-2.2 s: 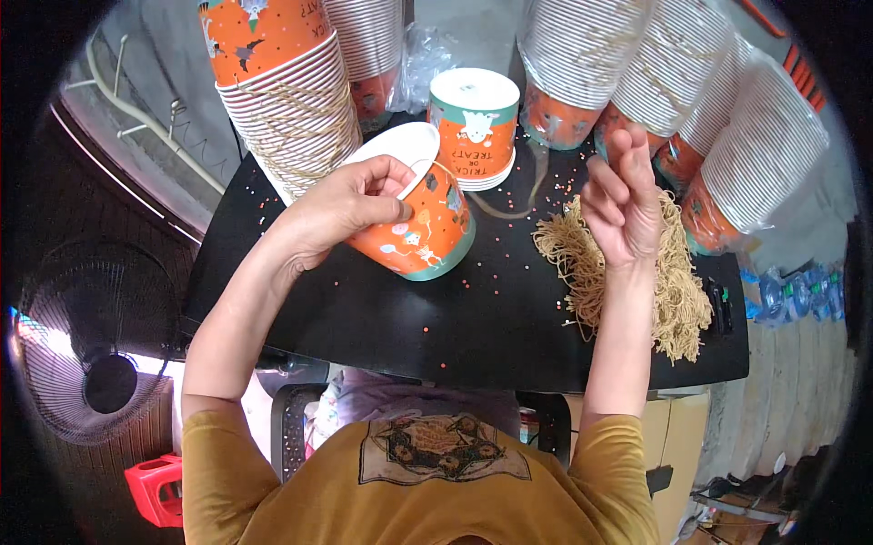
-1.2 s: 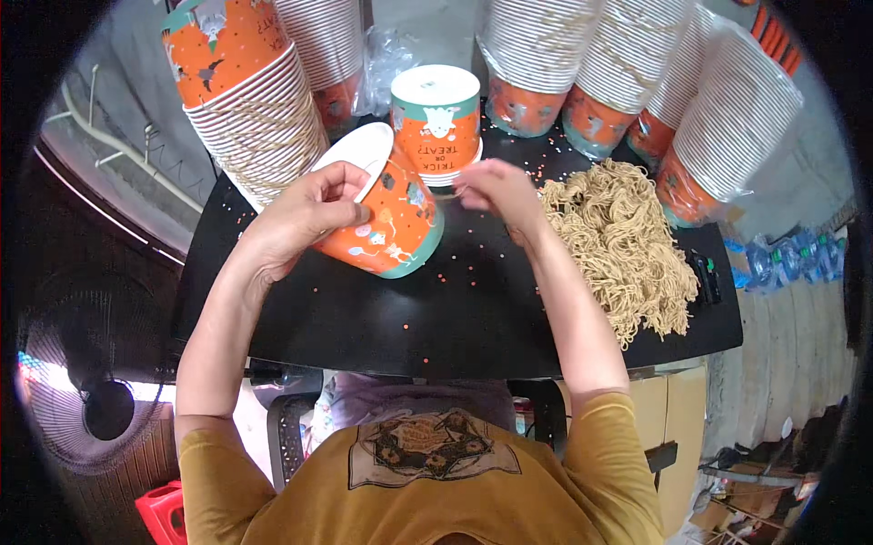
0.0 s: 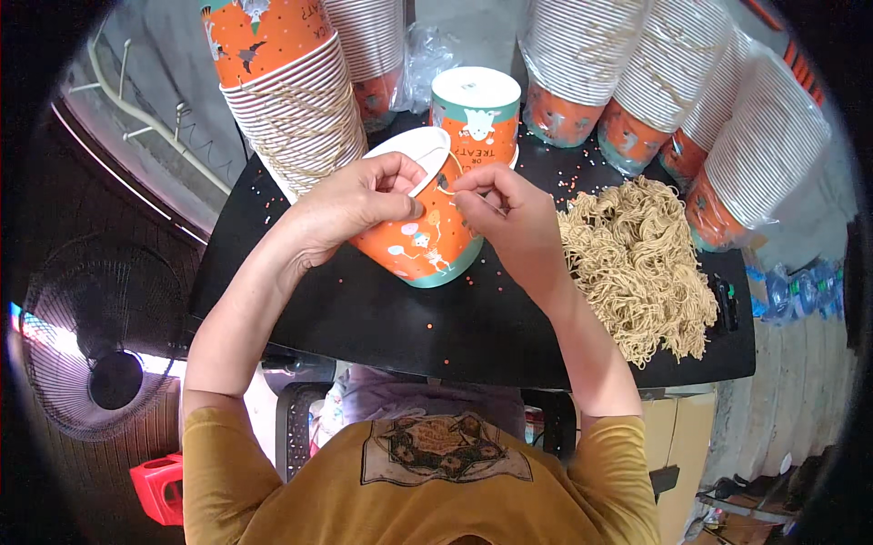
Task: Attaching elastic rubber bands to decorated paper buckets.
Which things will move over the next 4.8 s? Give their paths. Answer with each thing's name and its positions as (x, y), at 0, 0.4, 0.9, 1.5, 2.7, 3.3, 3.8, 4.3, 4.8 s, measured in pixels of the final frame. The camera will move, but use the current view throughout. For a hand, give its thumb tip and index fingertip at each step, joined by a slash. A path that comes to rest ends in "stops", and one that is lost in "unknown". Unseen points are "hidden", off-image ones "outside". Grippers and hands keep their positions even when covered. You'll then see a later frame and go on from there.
orange Halloween paper bucket: (420, 215) (420, 215) (421, 216) (416, 219) (418, 218) (428, 217) (440, 217) stops
tan elastic string: (454, 166) (456, 168) (456, 168) (450, 180) (481, 213) (494, 201) (492, 191) (503, 199) (493, 205)
left hand: (420, 213)/(426, 190) (423, 215)/(430, 190) (430, 215)/(436, 182) (443, 199)/(447, 201) (464, 174)/(460, 189) (502, 207)/(502, 214) (501, 214)/(500, 221) (500, 206)/(498, 210) (491, 206)/(492, 203)
right hand: (463, 198)/(466, 191) (464, 200)/(470, 192) (462, 200)/(468, 193) (457, 204)/(467, 197) (504, 207)/(498, 198) (482, 175)/(478, 170) (490, 161)/(486, 154) (505, 213)/(512, 201) (496, 218)/(501, 215)

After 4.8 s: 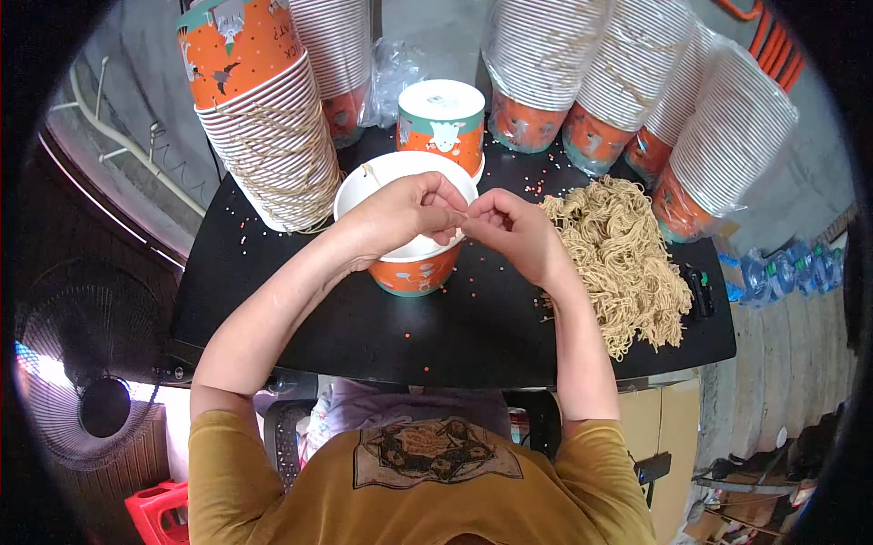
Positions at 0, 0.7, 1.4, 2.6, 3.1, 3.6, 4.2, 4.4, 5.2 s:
tan elastic string: (461, 214) (467, 209) (479, 208) (467, 216) (462, 216) (464, 213) (457, 218) stops
right hand: (465, 226)/(470, 223) (475, 211)/(478, 215) (486, 199)/(491, 211) (475, 210)/(471, 195) (472, 221)/(473, 219) (476, 214)/(479, 210) (467, 223)/(472, 224) stops

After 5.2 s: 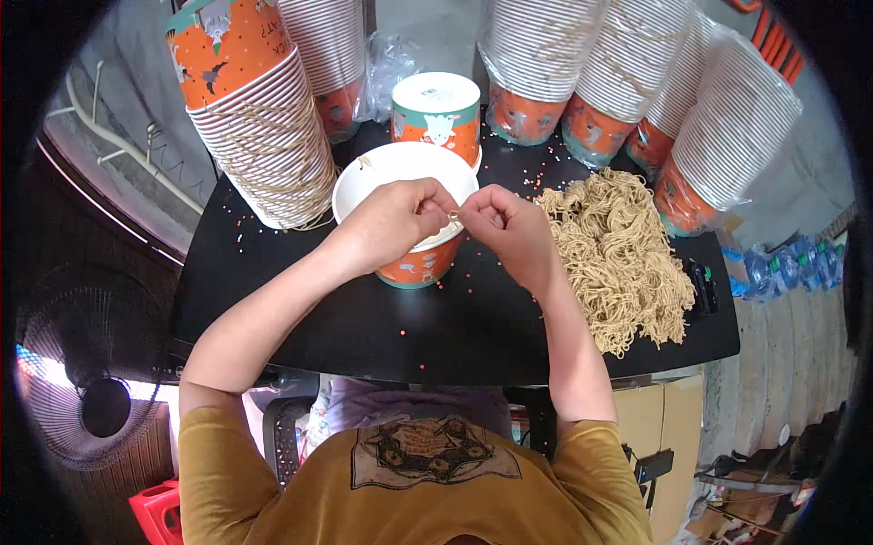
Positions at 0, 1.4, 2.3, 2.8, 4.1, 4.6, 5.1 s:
left hand: (443, 218)/(444, 215) (449, 217)/(437, 213) (443, 226)/(432, 227) (443, 208)/(437, 207) (448, 214)/(452, 191) (446, 209)/(446, 192) (448, 215)/(447, 203)

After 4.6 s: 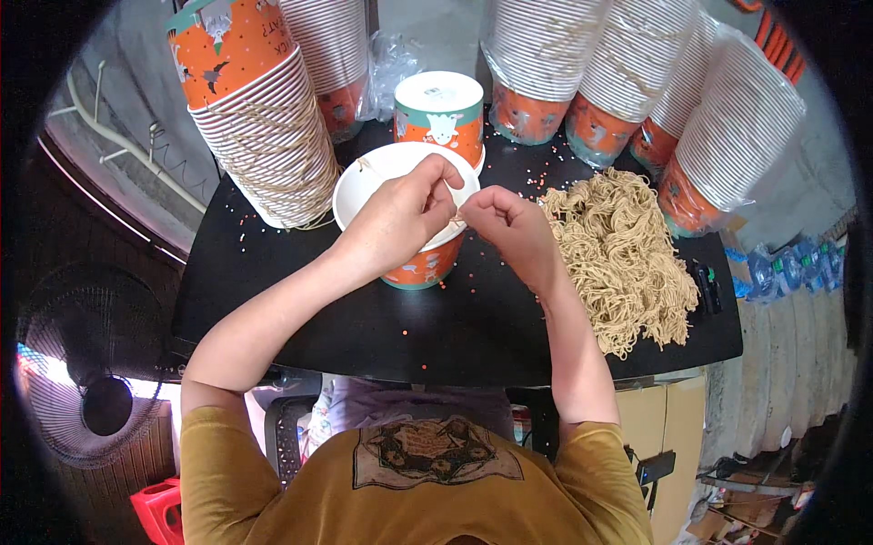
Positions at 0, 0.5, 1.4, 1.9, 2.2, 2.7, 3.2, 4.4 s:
left hand: (449, 209)/(450, 192) (451, 215)/(450, 203) (450, 217)/(447, 210) (455, 220)/(453, 208) (453, 206)/(451, 210) (461, 228)/(457, 205) (469, 220)/(463, 193) (459, 224)/(459, 215)

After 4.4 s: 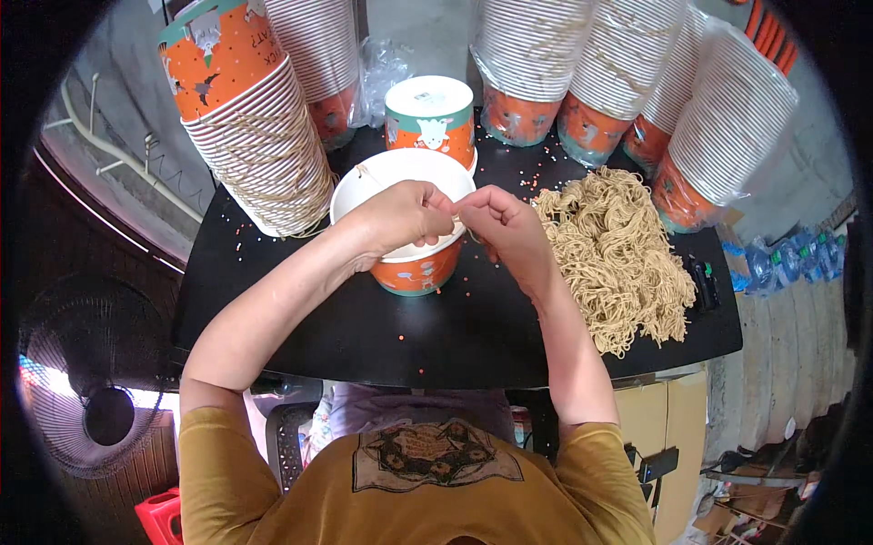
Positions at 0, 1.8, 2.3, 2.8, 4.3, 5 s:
tan elastic string: (461, 222) (477, 221) stops
left hand: (451, 228)/(451, 219) (462, 223)/(468, 221) (464, 223)/(469, 222) (465, 220)/(466, 217) (468, 224)/(471, 227) (436, 255)/(435, 224)
right hand: (464, 209)/(458, 215) (486, 210)/(483, 207) (472, 223)/(481, 212) (481, 220)/(483, 213) (486, 211)/(489, 210) (492, 205)/(499, 206)

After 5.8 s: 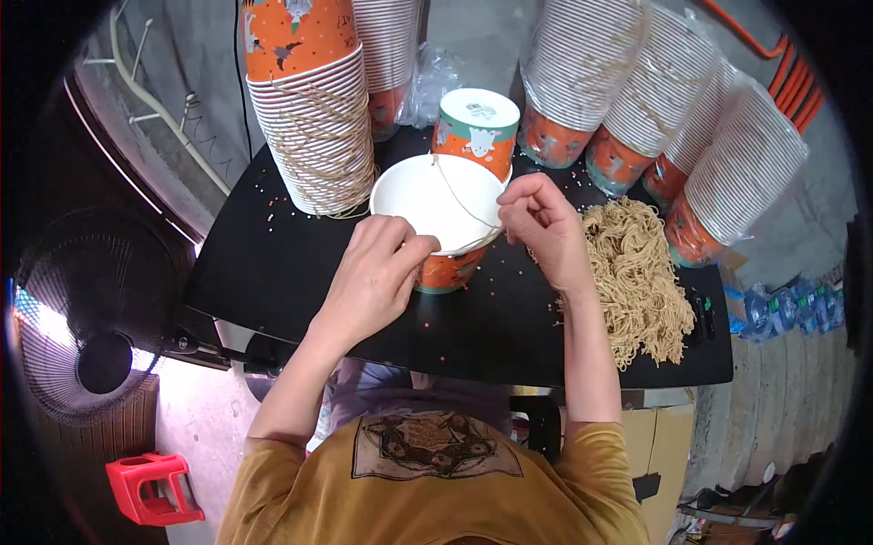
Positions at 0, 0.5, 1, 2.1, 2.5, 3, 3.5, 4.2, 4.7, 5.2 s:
orange Halloween paper bucket: (439, 222) (441, 229) (449, 230) (448, 219) (451, 218) (442, 226) outside outside (309, 16) (305, 23)
tan elastic string: (483, 223) (439, 233) (446, 232) (510, 223) (499, 244) (460, 256) hidden hidden (322, 78) (323, 97)
left hand: (415, 260)/(428, 247) (413, 243)/(418, 227) (440, 238)/(440, 236) (432, 251)/(440, 243) (434, 254)/(443, 240) (407, 239)/(413, 228) (154, 21)/outside outside (254, 38)/(256, 27) (240, 50)/(259, 38)
right hand: (500, 210)/(500, 202) (423, 205)/(426, 191) (428, 196)/(427, 182) (533, 193)/(535, 189) (528, 249)/(524, 197) (511, 228)/(510, 205) outside outside (373, 26)/(360, 37) (369, 34)/(367, 37)

